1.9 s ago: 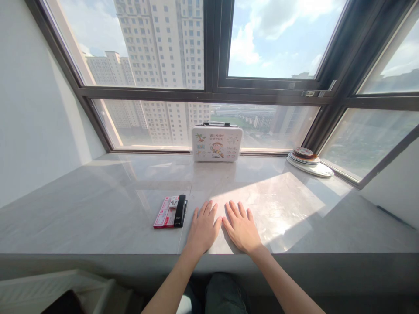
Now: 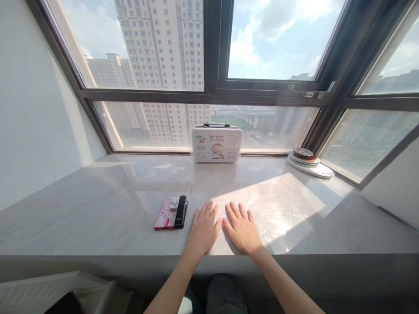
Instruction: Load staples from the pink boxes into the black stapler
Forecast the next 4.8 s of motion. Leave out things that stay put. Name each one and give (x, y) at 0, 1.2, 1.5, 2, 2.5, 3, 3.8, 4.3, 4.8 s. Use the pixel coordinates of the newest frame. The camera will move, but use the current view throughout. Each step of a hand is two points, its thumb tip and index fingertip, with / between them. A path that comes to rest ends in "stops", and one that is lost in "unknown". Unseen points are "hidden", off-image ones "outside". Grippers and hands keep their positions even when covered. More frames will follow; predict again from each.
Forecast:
black stapler: (181, 212) (181, 212) (181, 212) (181, 212) (181, 212) (181, 212) (182, 211) (223, 212) (228, 209)

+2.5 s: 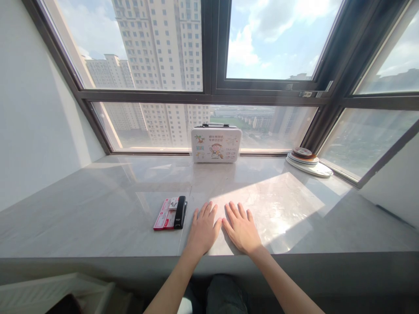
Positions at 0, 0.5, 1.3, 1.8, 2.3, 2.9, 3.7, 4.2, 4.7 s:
black stapler: (180, 212) (180, 212) (182, 212) (222, 213) (227, 209) stops
pink staple box: (169, 220) (169, 220) (169, 220) (169, 220) (169, 220) (174, 221) (222, 229) stops
right hand: (226, 220)/(226, 206) (226, 221)/(226, 206) (177, 208)/(184, 197) (218, 215)/(214, 207) (245, 195)/(238, 192) (246, 222)/(246, 227) (231, 225)/(231, 225) (226, 220)/(225, 222) (237, 228)/(236, 223)

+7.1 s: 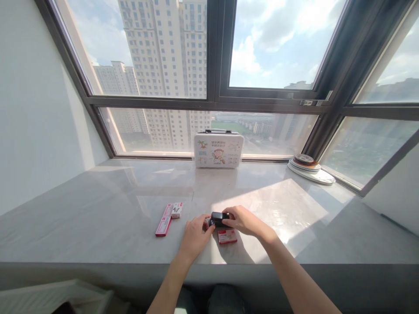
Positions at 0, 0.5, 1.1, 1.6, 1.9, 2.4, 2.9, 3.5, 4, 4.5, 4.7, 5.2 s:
black stapler: (219, 220) (237, 218) (224, 225) stops
pink staple box: (227, 236) (212, 231) (216, 234) (223, 242) stops
pink staple box: (162, 227) (162, 227) (162, 227) (162, 227) (162, 229) (205, 233) (219, 232) (221, 237) stops
pink staple box: (168, 211) (168, 211) (168, 211) (168, 211) (168, 211) (168, 211) (168, 211) (165, 218) (192, 234) (218, 231) stops
left hand: (212, 228)/(214, 222) (210, 240)/(220, 224) (213, 245)/(216, 219) (202, 230)/(202, 213) (167, 229)/(162, 219) (205, 243)/(205, 223) (220, 246)/(221, 222) (166, 230)/(168, 218) (194, 245)/(194, 225) (221, 244)/(221, 220) (224, 245)/(222, 219) (179, 207)/(175, 216)
right hand: (225, 222)/(228, 223) (237, 217)/(240, 226) (226, 229)/(223, 226) (235, 224)/(234, 220) (240, 223)/(237, 220) (228, 242)/(229, 223) (230, 245)/(227, 233) (231, 247)/(232, 225) (230, 248)/(230, 227) (226, 248)/(228, 225) (226, 248)/(228, 225) (222, 247)/(233, 217)

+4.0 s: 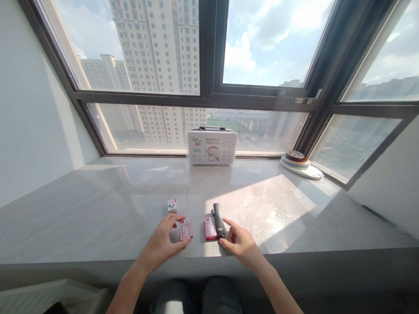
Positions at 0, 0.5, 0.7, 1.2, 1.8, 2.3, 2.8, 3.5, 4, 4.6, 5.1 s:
black stapler: (219, 221) (219, 221) (219, 221) (219, 221) (217, 219) (253, 214) (271, 211) stops
pink staple box: (211, 238) (211, 238) (211, 238) (211, 238) (210, 236) (247, 228) (263, 223) stops
pink staple box: (210, 228) (210, 228) (210, 228) (210, 228) (210, 235) (246, 225) (263, 220) stops
pink staple box: (185, 229) (211, 225) (212, 224) (211, 224) (208, 225) (246, 219) (265, 215) stops
small white printed box: (172, 206) (172, 206) (172, 206) (174, 206) (207, 210) (240, 206) (256, 203) stops
left hand: (187, 239)/(187, 220) (213, 237)/(213, 214) (216, 238)/(215, 213) (172, 203)/(168, 212) (207, 208)/(201, 222) (241, 204)/(237, 218) (246, 200)/(245, 208) (202, 212)/(200, 200) (212, 214)/(207, 200) (213, 211)/(207, 198) unknown
right hand: (223, 240)/(223, 221) (219, 241)/(221, 219) (218, 240)/(221, 219) (214, 240)/(226, 212) (212, 241)/(215, 225) (251, 232)/(250, 224) (275, 228)/(277, 209) (223, 218)/(224, 204) stops

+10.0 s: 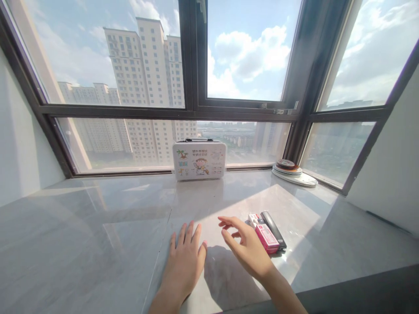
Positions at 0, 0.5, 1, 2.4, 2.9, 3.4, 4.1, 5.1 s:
black stapler: (274, 231) (261, 232) (220, 238) (235, 248) (215, 247) (206, 251) (221, 247) (221, 247)
pink staple box: (266, 247) (253, 249) hidden (193, 250) (210, 274) (209, 272) (203, 276) (198, 276)
pink staple box: (267, 243) (253, 245) hidden (166, 236) stops
pink staple box: (268, 236) (253, 236) hidden (137, 268) stops
small white printed box: (255, 219) (246, 220) hidden (195, 223) stops
right hand: (226, 229)/(219, 218) (258, 223)/(255, 234) (217, 226)/(216, 236) (232, 242)/(234, 238) (217, 249)/(210, 243) (219, 220)/(214, 221) (214, 263)/(223, 279) (192, 251)/(191, 254)

